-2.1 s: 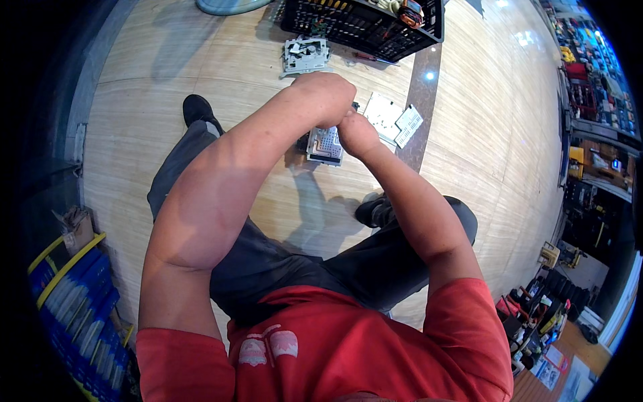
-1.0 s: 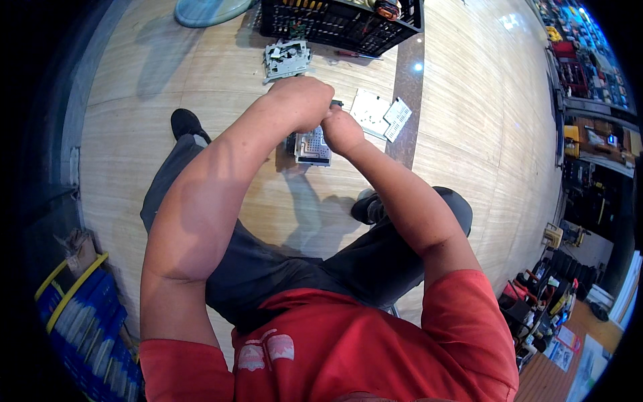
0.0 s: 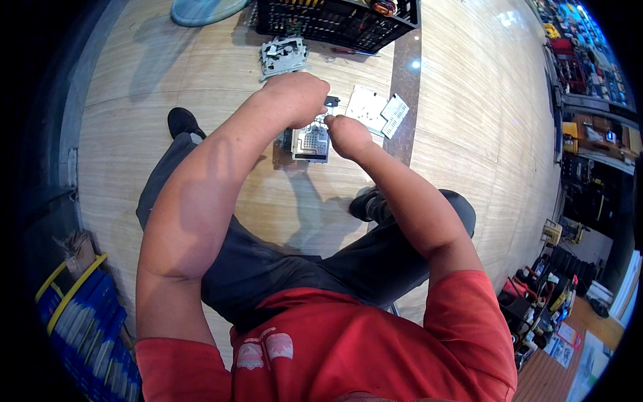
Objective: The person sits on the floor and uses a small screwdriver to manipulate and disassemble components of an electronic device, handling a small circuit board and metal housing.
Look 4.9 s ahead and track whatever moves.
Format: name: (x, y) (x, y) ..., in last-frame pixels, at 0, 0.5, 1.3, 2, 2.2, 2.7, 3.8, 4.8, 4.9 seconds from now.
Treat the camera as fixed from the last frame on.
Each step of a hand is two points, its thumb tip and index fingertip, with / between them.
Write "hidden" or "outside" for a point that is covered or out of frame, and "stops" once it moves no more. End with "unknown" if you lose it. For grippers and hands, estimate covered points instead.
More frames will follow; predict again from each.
small dark-handled screwdriver: hidden hidden (341, 134) (372, 143) (370, 142) (372, 118) (378, 111) (373, 129) (371, 126)
left hand: (318, 110)/(311, 101) (318, 111)/(312, 100) (309, 115)/(305, 104) (302, 131)/(307, 108) (310, 131)/(316, 109) (354, 120)/(356, 108) (303, 107)/(300, 90) (312, 131)/(305, 118) (310, 136)/(305, 124)
right hand: (334, 130)/(331, 126) (335, 125)/(333, 121) (353, 141)/(347, 138) (388, 165)/(386, 166) (388, 161)/(383, 162) (380, 127)/(376, 118) (377, 119)/(376, 115) (368, 131)/(370, 130) (367, 128)/(368, 127)

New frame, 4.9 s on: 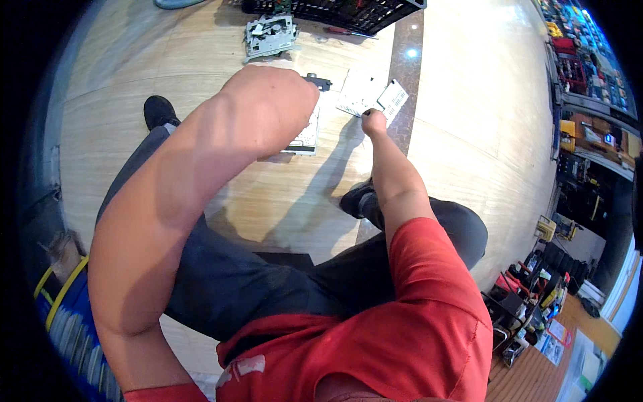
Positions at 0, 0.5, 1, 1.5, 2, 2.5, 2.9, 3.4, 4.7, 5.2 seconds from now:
small dark-handled screwdriver: (367, 114) (358, 105) (358, 104) (356, 101) (356, 85) (357, 55) (387, 63) (385, 97) (389, 107) (407, 113)
left hand: (294, 125)/(287, 110) (289, 135)/(289, 118) (291, 141)/(289, 125) (291, 142)/(288, 127) (293, 148)/(287, 131) (318, 118)/(312, 99) (360, 38)/(360, 49) (360, 70)/(370, 89) (352, 80)/(352, 80) (371, 90)/(375, 94)
right hand: (362, 115)/(364, 115) (357, 105)/(360, 105) (358, 104)/(360, 104) (356, 101)/(359, 102) (357, 103)/(357, 103) (342, 49)/(345, 49) (365, 61)/(368, 57) (370, 97)/(377, 83) (372, 116)/(384, 94) (388, 120)/(400, 96)

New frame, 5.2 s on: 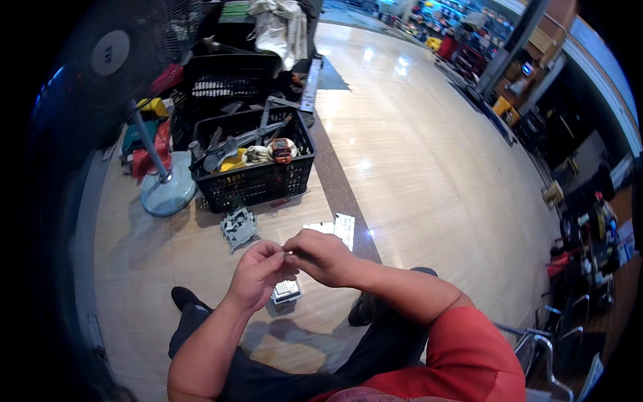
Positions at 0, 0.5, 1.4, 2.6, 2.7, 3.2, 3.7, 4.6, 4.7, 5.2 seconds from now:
tiny metal screw: (283, 250) (289, 254) (288, 257) (249, 238) (248, 237) (253, 244) (261, 244) stops
left hand: (278, 252)/(282, 252) (280, 254)/(284, 255) (280, 259)/(284, 259) (244, 238)/(250, 235) (243, 237)/(250, 236) (245, 235)/(256, 242) (251, 239)/(262, 244) (255, 239)/(265, 247) unknown
right hand: (290, 261)/(287, 249) (292, 262)/(289, 250) (290, 266)/(287, 252) (300, 259)/(297, 240) stops

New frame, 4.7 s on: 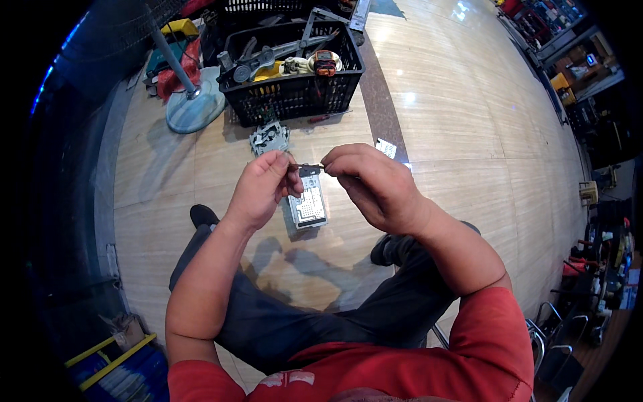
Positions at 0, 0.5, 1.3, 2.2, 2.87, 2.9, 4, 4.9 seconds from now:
small dark-handled screwdriver: (323, 166) (328, 167) (321, 164) (319, 175) (319, 171) (319, 171) (314, 191) (312, 194)
right hand: (340, 178)/(333, 167) (336, 178)/(334, 162) (328, 174)/(328, 160) (326, 184)/(325, 172) (323, 180)/(325, 168) (323, 180)/(325, 168) (318, 197)/(317, 192) (316, 197)/(317, 193)

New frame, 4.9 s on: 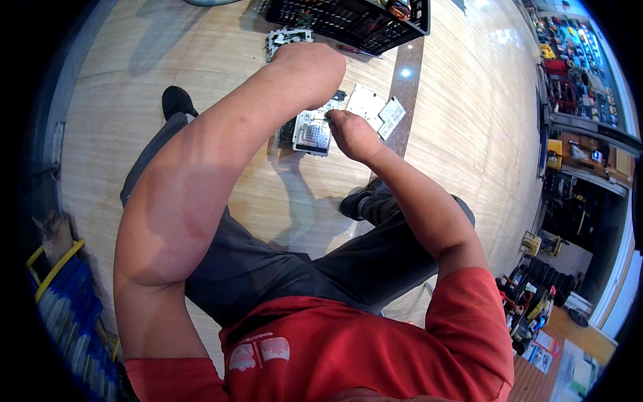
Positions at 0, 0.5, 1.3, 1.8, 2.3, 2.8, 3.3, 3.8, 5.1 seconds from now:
right hand: (332, 124)/(332, 120) (332, 125)/(331, 122) (328, 123)/(332, 121) (325, 121)/(329, 117) (318, 123)/(328, 112) (325, 119)/(321, 108) (325, 125)/(320, 119) (322, 119)/(323, 119) (320, 124)/(320, 125)

